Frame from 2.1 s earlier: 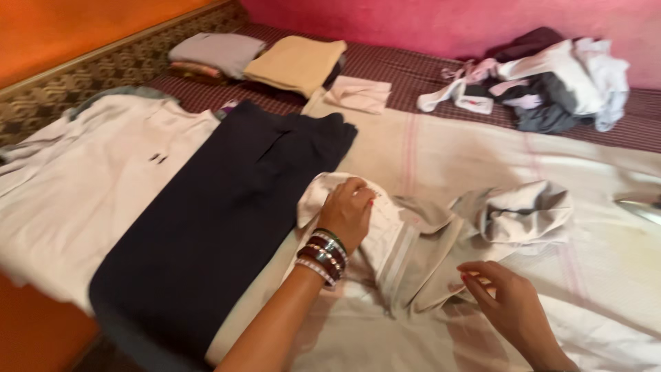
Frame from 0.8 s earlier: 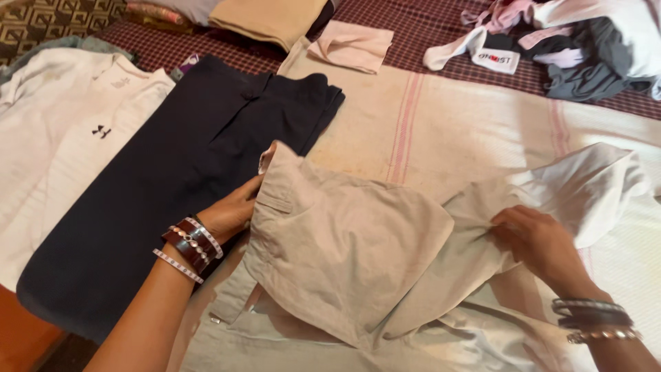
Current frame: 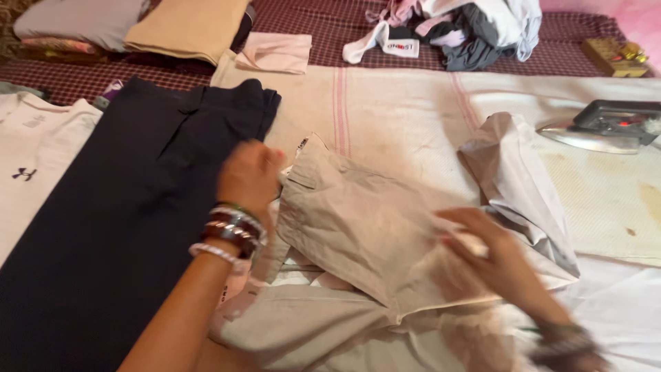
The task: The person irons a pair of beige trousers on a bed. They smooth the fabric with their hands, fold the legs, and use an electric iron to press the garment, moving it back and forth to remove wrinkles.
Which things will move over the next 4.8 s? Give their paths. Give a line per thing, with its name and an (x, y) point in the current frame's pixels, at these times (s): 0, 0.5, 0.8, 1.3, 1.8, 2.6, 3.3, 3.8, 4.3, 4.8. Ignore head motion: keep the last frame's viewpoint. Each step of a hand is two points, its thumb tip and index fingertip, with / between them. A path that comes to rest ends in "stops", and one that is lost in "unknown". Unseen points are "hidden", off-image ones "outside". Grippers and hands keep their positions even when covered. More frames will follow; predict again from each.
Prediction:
beige trousers: (413, 274) (413, 259) (410, 265) (443, 289) (467, 298) (445, 269) (450, 284) (466, 308) (478, 302) (513, 321)
left hand: (278, 153)/(268, 160) (298, 164)/(284, 164) (213, 236)/(209, 240) (185, 333)/(182, 338) (206, 354)/outside (378, 260)/(362, 233) (377, 267)/(365, 244) (379, 263)/(370, 240) (373, 272)/(363, 248) (627, 324)/(641, 301)
right hand: (451, 245)/(444, 219) (415, 249)/(430, 200) (436, 276)/(420, 250) (463, 322)/(462, 323) outside/(460, 366) (499, 190)/(518, 175) (500, 206)/(508, 203) outside outside outside

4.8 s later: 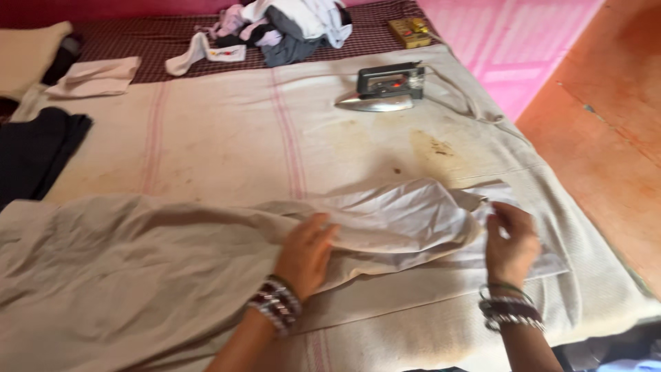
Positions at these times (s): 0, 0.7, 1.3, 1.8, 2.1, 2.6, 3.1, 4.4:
beige trousers: (243, 269) (259, 259) (279, 247) (281, 255) (291, 257) (259, 256) (250, 258) (324, 242)
left hand: (328, 246)/(334, 225) (356, 237)/(355, 211) (348, 236)/(347, 212) (351, 231)/(351, 211) (373, 254)/(367, 238) (392, 263)/(393, 247) (388, 276)/(389, 270) (484, 194)/(483, 184)
right hand: (491, 218)/(494, 208) (489, 194)/(491, 190) (476, 182)/(473, 174) (520, 182)/(511, 190) (523, 219)/(517, 215) (502, 203)/(503, 215) (481, 192)/(488, 199) (536, 244)/(538, 239)

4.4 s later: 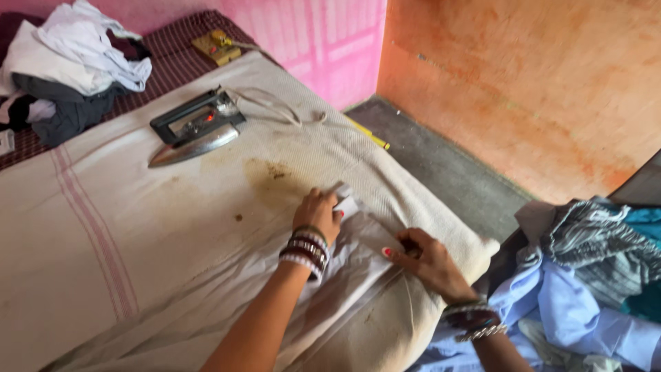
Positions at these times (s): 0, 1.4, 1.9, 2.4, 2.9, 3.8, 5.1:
beige trousers: (191, 336) (189, 334) outside outside outside outside outside
left hand: (340, 213)/(336, 203) (339, 179)/(334, 180) (316, 240)/(310, 217) outside outside outside outside
right hand: (390, 254)/(395, 243) (388, 245)/(384, 245) (357, 243)/(357, 218) outside outside outside (184, 280)/(192, 265)

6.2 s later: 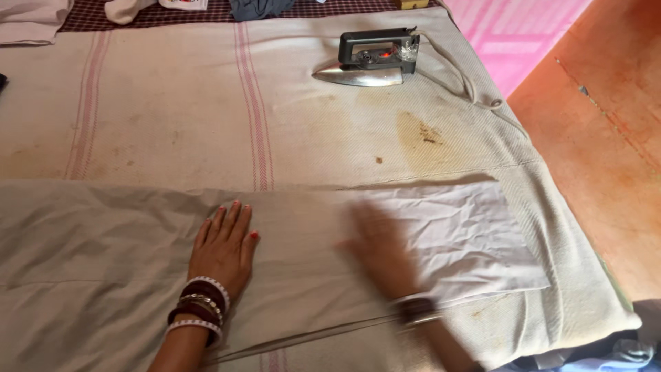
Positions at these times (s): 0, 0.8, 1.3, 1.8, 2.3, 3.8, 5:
beige trousers: (217, 269) (217, 269) (217, 269) (217, 269) (217, 269) (217, 269) (76, 250)
left hand: (253, 235)/(244, 206) (318, 255)/(317, 227) (329, 314)/(351, 290) (325, 307)/(340, 266) (354, 323)/(354, 272) (3, 334)/outside outside
right hand: (345, 249)/(350, 213) (442, 239)/(456, 214) (361, 302)/(358, 278) (484, 260)/(467, 217) (528, 282)/(506, 237) (132, 319)/(102, 297) (119, 231)/(107, 204)

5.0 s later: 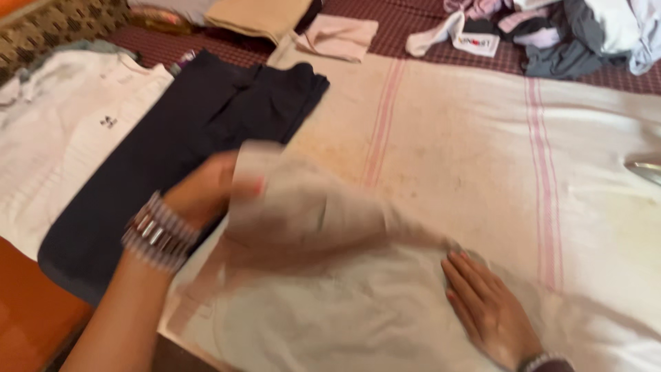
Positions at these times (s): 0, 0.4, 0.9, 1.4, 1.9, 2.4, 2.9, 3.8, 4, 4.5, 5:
beige trousers: (434, 310) (425, 285) (426, 313) (424, 305) (410, 283) (407, 281) (398, 277) (407, 287) (414, 292) (428, 318) (431, 321)
left hand: (256, 190)/(270, 178) (247, 171)/(247, 193) (259, 137)/(262, 142) (272, 139)/(271, 140) (280, 134)/(282, 123) (328, 186)/(324, 173) (290, 184)/(290, 180) (356, 248)/(374, 222) (322, 179)/(328, 157) (212, 267)/(202, 238) (376, 271)/(370, 236)
right hand: (452, 295)/(450, 263) (452, 287)/(453, 260) (481, 294)/(483, 280) (458, 268)/(463, 254) (425, 236)/(437, 228) (413, 222)/(419, 223) (420, 228)/(423, 230) (426, 225)/(434, 233) (426, 223)/(434, 230) (428, 222)/(439, 228) (434, 295)/(446, 264)

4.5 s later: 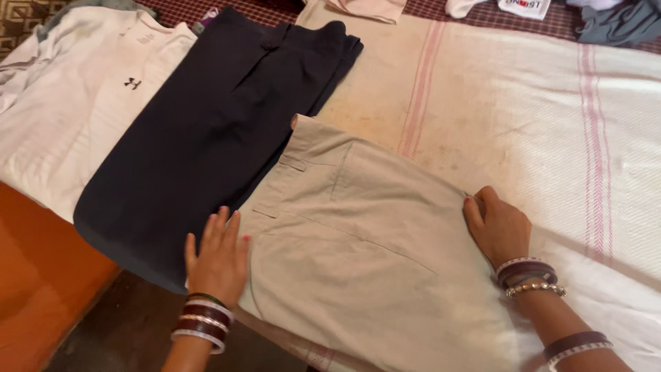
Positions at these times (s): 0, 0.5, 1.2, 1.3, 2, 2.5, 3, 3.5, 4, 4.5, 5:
beige trousers: (454, 295) (458, 297) (458, 297) (458, 297) (458, 297) (513, 305) (577, 326) (602, 343) (549, 335) stops
left hand: (250, 239)/(240, 210) (414, 247)/(408, 213) (564, 314)/(559, 273) (575, 316)/(567, 274) outside outside outside outside outside (477, 320)/(458, 290) (596, 305)/(582, 264)
right hand: (466, 200)/(476, 207) (471, 273)/(485, 242) outside outside outside outside outside outside outside outside outside

